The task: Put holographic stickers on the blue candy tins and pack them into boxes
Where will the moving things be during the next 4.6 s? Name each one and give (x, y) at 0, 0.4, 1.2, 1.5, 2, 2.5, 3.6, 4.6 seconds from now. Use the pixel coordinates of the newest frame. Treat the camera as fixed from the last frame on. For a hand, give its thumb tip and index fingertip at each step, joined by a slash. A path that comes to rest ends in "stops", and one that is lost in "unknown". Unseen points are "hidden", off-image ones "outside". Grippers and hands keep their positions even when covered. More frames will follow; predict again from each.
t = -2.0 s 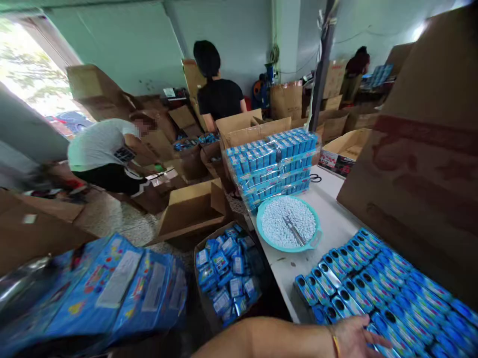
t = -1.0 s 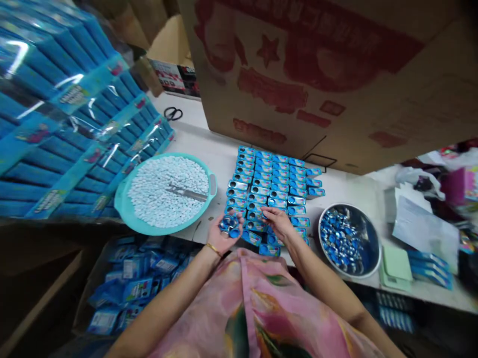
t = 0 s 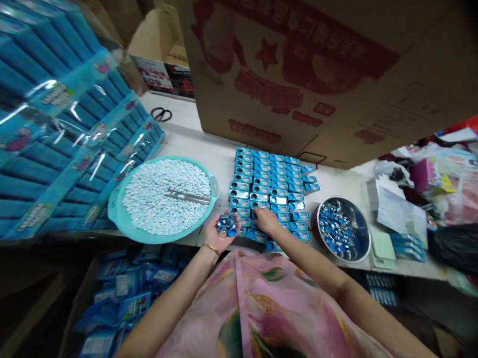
handful of blue metal caps: (226, 225) (231, 216) (230, 218) (233, 214) (233, 212) (231, 213) (234, 211) (240, 208)
left hand: (222, 213)/(229, 210) (226, 209)/(233, 206) (226, 208)/(233, 205) (230, 206)/(236, 202) (231, 205)/(237, 202) (228, 206)/(234, 202) (231, 204)/(236, 201) (241, 199)/(245, 196)
right hand: (253, 219)/(252, 211) (250, 213)/(246, 214) (253, 211)/(251, 205) (240, 217)/(239, 211) (261, 202)/(259, 200) (253, 201)/(252, 196) (254, 193)/(252, 187) (276, 189)/(276, 184)

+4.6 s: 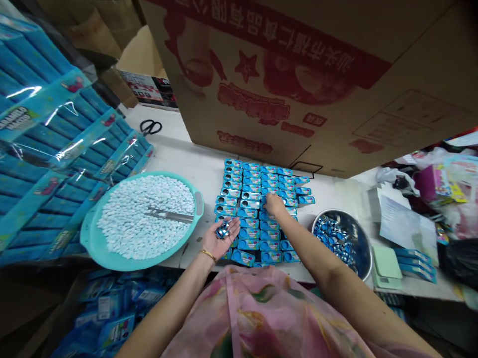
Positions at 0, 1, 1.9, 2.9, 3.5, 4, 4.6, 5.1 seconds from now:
handful of blue metal caps: (223, 231) (228, 230) (224, 231) (215, 234) (218, 229) (207, 217) (197, 210) (202, 205)
left hand: (224, 221)/(229, 217) (227, 220)/(232, 216) (230, 220)/(232, 221) (220, 222)/(219, 216) (224, 224)/(225, 217) (210, 201)/(215, 204) (195, 199)/(201, 206) (200, 194)/(204, 202)
right hand: (266, 205)/(267, 200) (235, 225)/(230, 221) (244, 203)/(245, 194) (246, 195)/(247, 186) (222, 218)/(221, 218) (211, 202)/(210, 204) (230, 156)/(230, 157) (221, 160)/(221, 156)

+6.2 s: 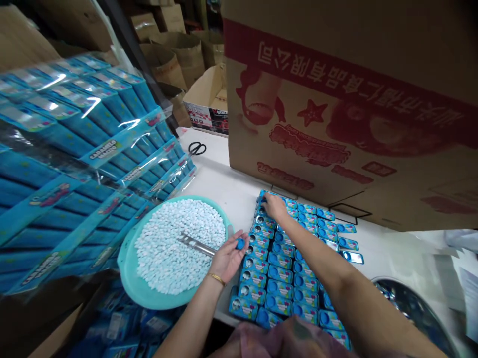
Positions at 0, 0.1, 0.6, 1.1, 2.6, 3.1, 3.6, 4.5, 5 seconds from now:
left hand: (238, 240)/(241, 232) (241, 238)/(243, 232) (240, 239)/(242, 236) (245, 240)/(244, 239) (250, 255)/(243, 244) (233, 274)/(230, 267) (245, 308)/(241, 298) (275, 303)/(271, 296) (290, 295)/(294, 295)
right hand: (257, 206)/(256, 203) (248, 231)/(245, 226) (263, 209)/(262, 203) (250, 232)/(246, 230) (248, 257)/(247, 257) unknown

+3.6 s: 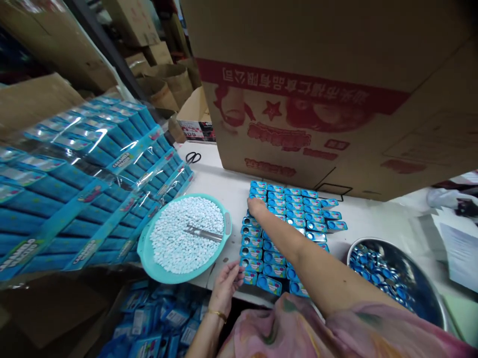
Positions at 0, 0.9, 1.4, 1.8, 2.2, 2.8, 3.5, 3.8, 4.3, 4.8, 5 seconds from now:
handful of blue metal caps: hidden hidden hidden (264, 252) (255, 250) (224, 269) (222, 277) (215, 278) (224, 271) (215, 274) (216, 273)
left hand: (241, 264)/(239, 262) (265, 259)/(263, 258) (276, 251)/(281, 253) (265, 237)/(274, 242) (251, 237)/(255, 238) (221, 254)/(227, 256) (212, 258)/(220, 264) (204, 262)/(214, 265) (217, 256)/(223, 260) (216, 259)/(217, 261) (217, 259)/(218, 261)
right hand: (249, 212)/(248, 203) (373, 282)/(375, 280) unknown

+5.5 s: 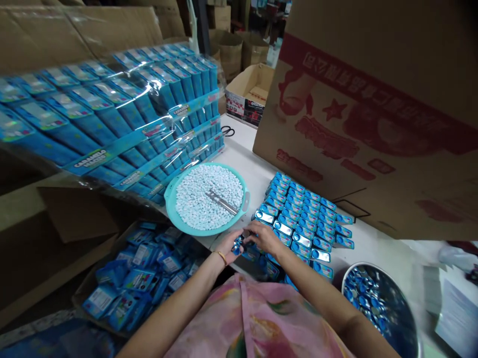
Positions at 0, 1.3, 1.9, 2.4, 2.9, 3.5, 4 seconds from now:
handful of blue metal caps: (238, 245) (226, 245) (238, 251) (223, 250) (226, 257) (231, 249) (220, 257)
left hand: (244, 229)/(244, 231) (229, 228)/(233, 234) (243, 236)/(247, 238) (231, 233)/(231, 236) (232, 236)/(232, 239) (236, 234)/(236, 238) (227, 260)/(223, 254)
right hand: (245, 242)/(241, 232) (259, 221)/(259, 214) (251, 234)/(249, 233) (255, 228)/(252, 222) (233, 244)/(235, 247) (248, 242)/(247, 239) (261, 241)/(256, 239)

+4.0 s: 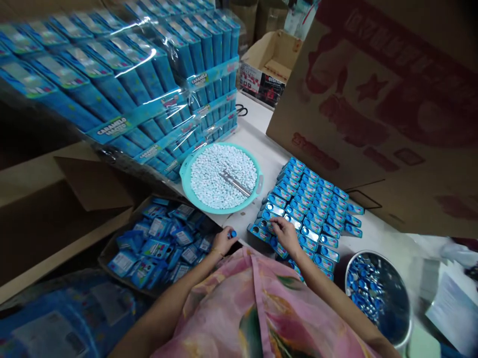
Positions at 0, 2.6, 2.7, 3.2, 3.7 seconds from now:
steel bowl of blue caps: (377, 298) (377, 298) (377, 298) (377, 298) (367, 288)
handful of blue metal caps: (232, 235) (277, 241) hidden hidden hidden
left hand: (238, 237)/(234, 232) (282, 225)/(284, 228) (320, 255)/(323, 249) (325, 265)/(319, 255) (314, 283)/(302, 271)
right hand: (274, 223)/(268, 220) (291, 230)/(272, 227) (318, 243)/(299, 233) (426, 316)/(411, 301) (370, 321)/(368, 318)

